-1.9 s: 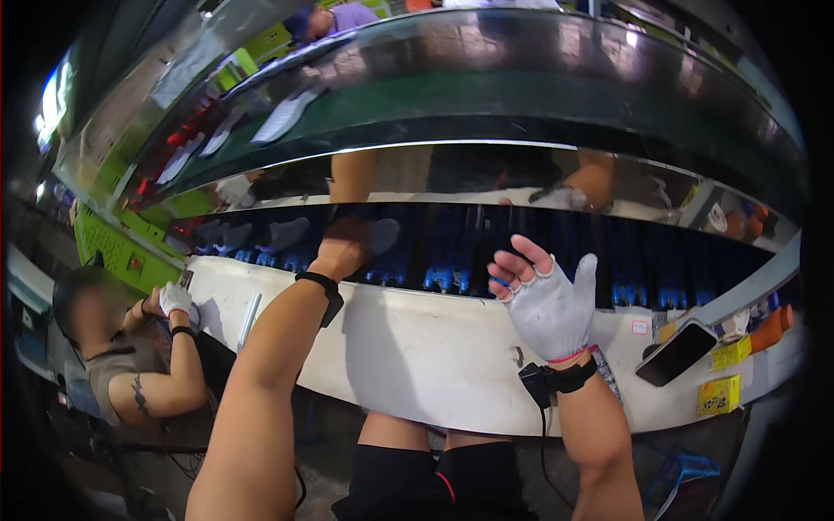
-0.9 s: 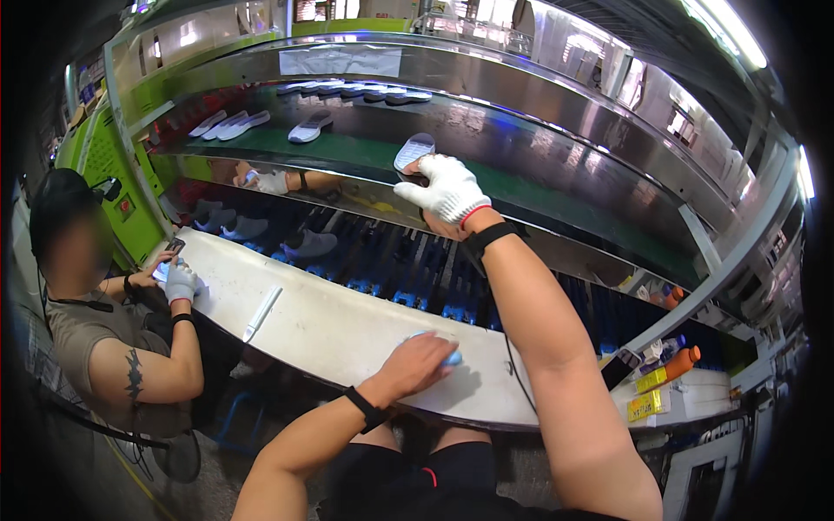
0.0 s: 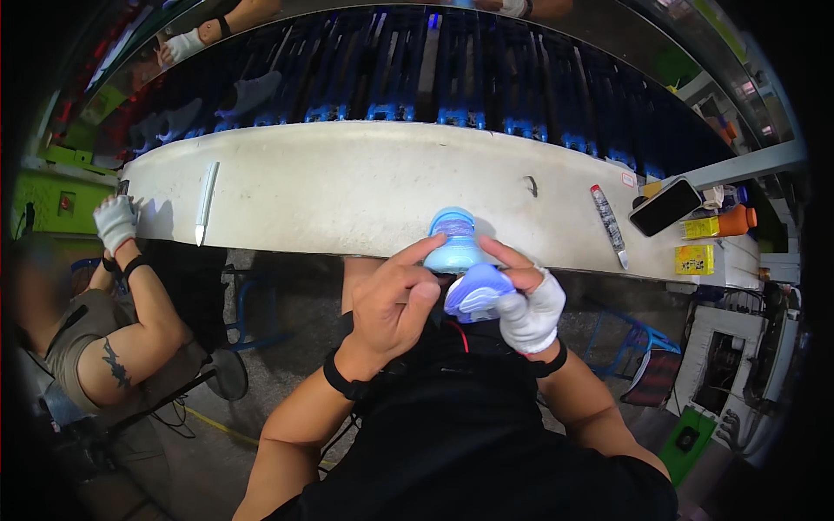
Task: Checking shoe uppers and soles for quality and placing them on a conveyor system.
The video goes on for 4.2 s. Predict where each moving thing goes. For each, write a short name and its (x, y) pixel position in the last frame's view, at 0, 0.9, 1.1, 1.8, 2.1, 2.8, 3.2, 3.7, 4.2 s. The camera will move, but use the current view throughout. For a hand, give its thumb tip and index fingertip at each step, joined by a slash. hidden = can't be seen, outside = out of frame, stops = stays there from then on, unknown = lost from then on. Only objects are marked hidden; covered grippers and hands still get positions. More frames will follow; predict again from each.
light blue shoe upper: (453, 242) (446, 248) (433, 251) (397, 259) (405, 262) (470, 262) (470, 264) (411, 266) (394, 219)
white and purple shoe sole: (477, 293) (450, 280) (434, 282) (402, 289) (409, 293) (479, 298) (479, 306) (427, 286) (446, 208)
left hand: (442, 282)/(429, 272) (437, 290)/(410, 286) (424, 297)/(399, 265) (403, 307)/(380, 245) (406, 307)/(385, 244) (452, 304)/(446, 287) (453, 312)/(445, 289) (396, 295)/(390, 233) (393, 266)/(378, 207)
right hand: (494, 304)/(492, 279) (450, 291)/(485, 284) (434, 296)/(474, 288) (422, 295)/(440, 272) (426, 291)/(446, 266) (449, 330)/(474, 269) (460, 325)/(477, 294) (470, 224)/(456, 220) (417, 209)/(417, 181)

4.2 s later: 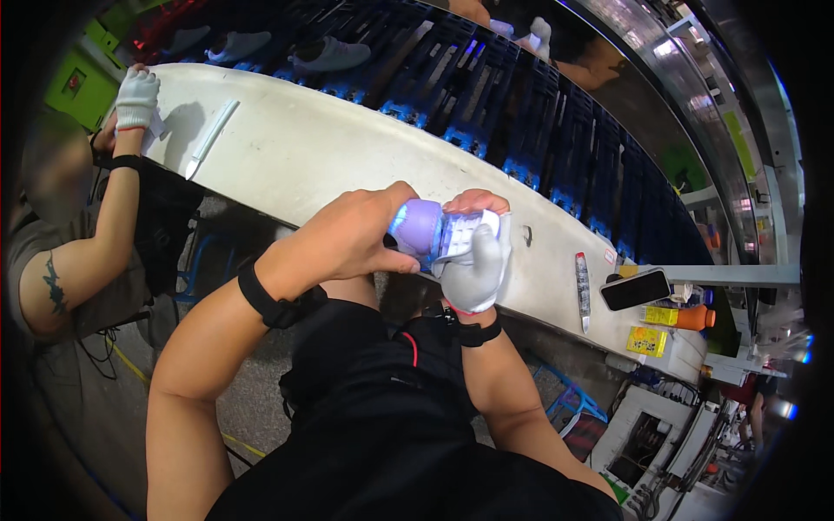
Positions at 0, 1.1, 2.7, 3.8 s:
light blue shoe upper: (420, 228) (402, 284) (733, 221) hidden
light blue shoe upper: (332, 55) (332, 55) (356, 70) (330, 205)
white and purple shoe sole: (469, 234) (408, 317) (699, 212) hidden
left hand: (406, 270)/(413, 211) (391, 355)/(399, 264) (339, 86)/(326, 75) (402, 227)/(420, 207)
right hand: (458, 227)/(462, 203) (419, 303)/(435, 253) (769, 338)/(776, 280) outside

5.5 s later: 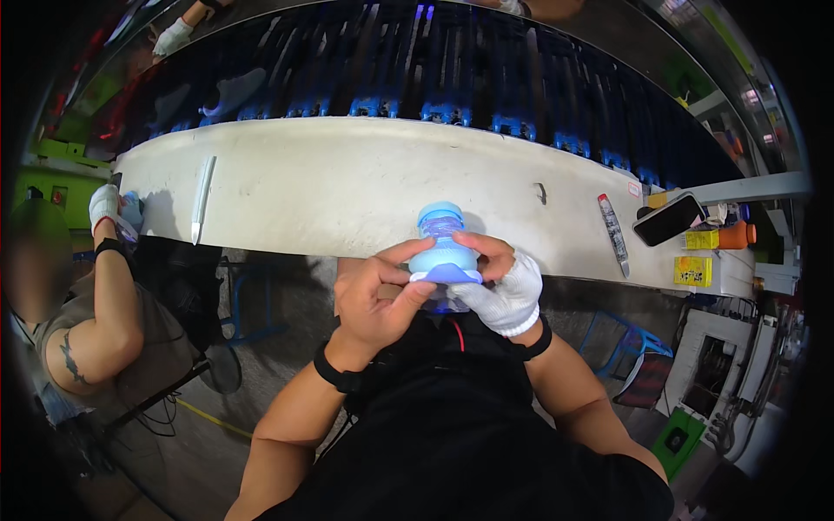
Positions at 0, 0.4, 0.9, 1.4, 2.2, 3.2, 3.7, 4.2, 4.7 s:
light blue shoe upper: (443, 240) (406, 246) (393, 253) (471, 259) (485, 265) (389, 211) (462, 202) (461, 262) (371, 267)
white and purple shoe sole: (447, 275) (399, 275) (388, 276) (469, 283) (499, 304) (452, 190) (491, 191) (487, 273) (399, 281)
left hand: (432, 279)/(406, 277) (423, 302)/(399, 208) (382, 288)/(362, 231) (449, 297)/(453, 246) (459, 310)/(455, 285) (391, 251)/(367, 195) (449, 247)/(420, 193) (426, 303)/(435, 230) (379, 307)/(339, 277)
right hand: (448, 287)/(479, 279) (416, 293)/(435, 271) (413, 281)/(429, 248) (450, 323)/(491, 247) (477, 335)/(499, 294) (467, 168)/(444, 150) (484, 189)/(458, 161) (451, 287)/(457, 212) (407, 289)/(403, 244)

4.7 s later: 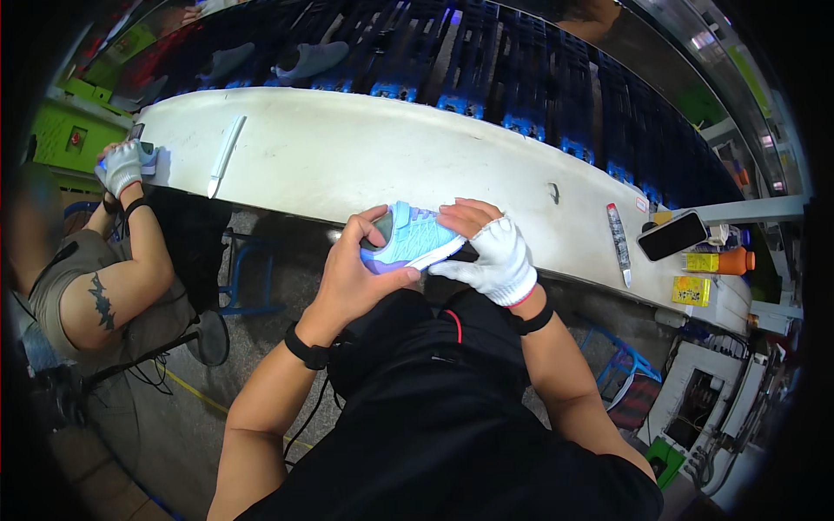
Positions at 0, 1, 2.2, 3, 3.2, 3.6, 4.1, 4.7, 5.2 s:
light blue shoe upper: (313, 60) (313, 60) (422, 207) (474, 220) (477, 228) (472, 236) (466, 236) (436, 230) (405, 232)
white and purple shoe sole: hidden outside outside (537, 216) (548, 252) (464, 280) (467, 271) (417, 267) (398, 263)
left hand: (414, 276)/(379, 242) (362, 113)/(343, 68) (391, 180)/(418, 172) (466, 251)/(492, 223) (445, 259)/(472, 234) (447, 280)/(436, 266) (456, 280)/(430, 268) (401, 282)/(406, 228) (394, 278)/(382, 208)

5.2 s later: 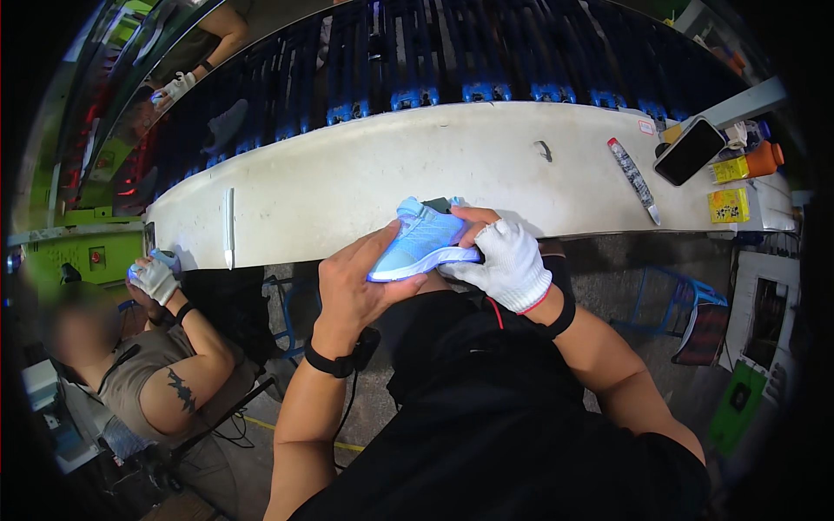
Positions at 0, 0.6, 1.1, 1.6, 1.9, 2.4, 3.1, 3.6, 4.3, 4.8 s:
light blue shoe upper: (420, 238) (421, 251) (491, 243) (487, 250) (480, 245) (421, 221) (483, 177) (497, 223) (416, 246) (422, 244)
white and purple shoe sole: (427, 264) (424, 281) (441, 296) (432, 309) (440, 295) (399, 232) (465, 188) (474, 244) (409, 275) (414, 278)
left hand: (426, 280)/(396, 223) (422, 295)/(388, 242) (486, 277)/(477, 262) (483, 290)/(467, 267) (432, 271)/(432, 238) (445, 254)/(424, 190) (489, 217)/(453, 170) (492, 258)/(478, 196) (424, 279)/(383, 257) (416, 276)/(384, 262)
right hand: (453, 269)/(468, 248) (456, 278)/(469, 248) (484, 312)/(502, 244) (496, 320)/(506, 277) (565, 218)/(536, 223) (420, 242)/(413, 181) (495, 148)/(465, 134) (496, 229)/(487, 169) (449, 267)/(441, 227) (449, 271)/(457, 204)

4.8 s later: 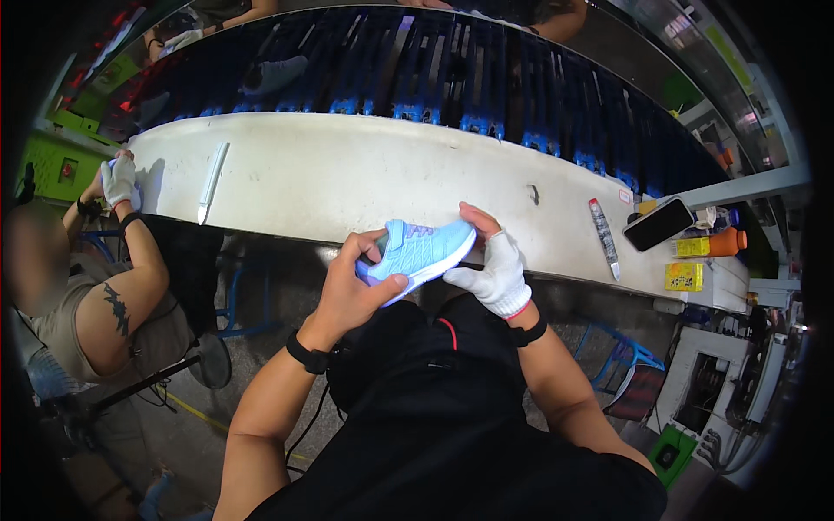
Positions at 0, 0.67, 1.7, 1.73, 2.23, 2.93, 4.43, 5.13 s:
light blue shoe upper: (274, 74) (274, 74) (269, 71) (280, 70) (352, 136) (345, 201) (426, 239) (434, 225)
white and purple shoe sole: hidden outside outside outside outside outside (457, 281) (416, 275)
left hand: (401, 278)/(373, 258) (336, 182)/(336, 208) (279, 97)/(265, 71) (277, 99)/(263, 74) (346, 145)/(359, 133) (412, 239)/(440, 217) (448, 297)/(421, 286) (423, 293)/(407, 228)

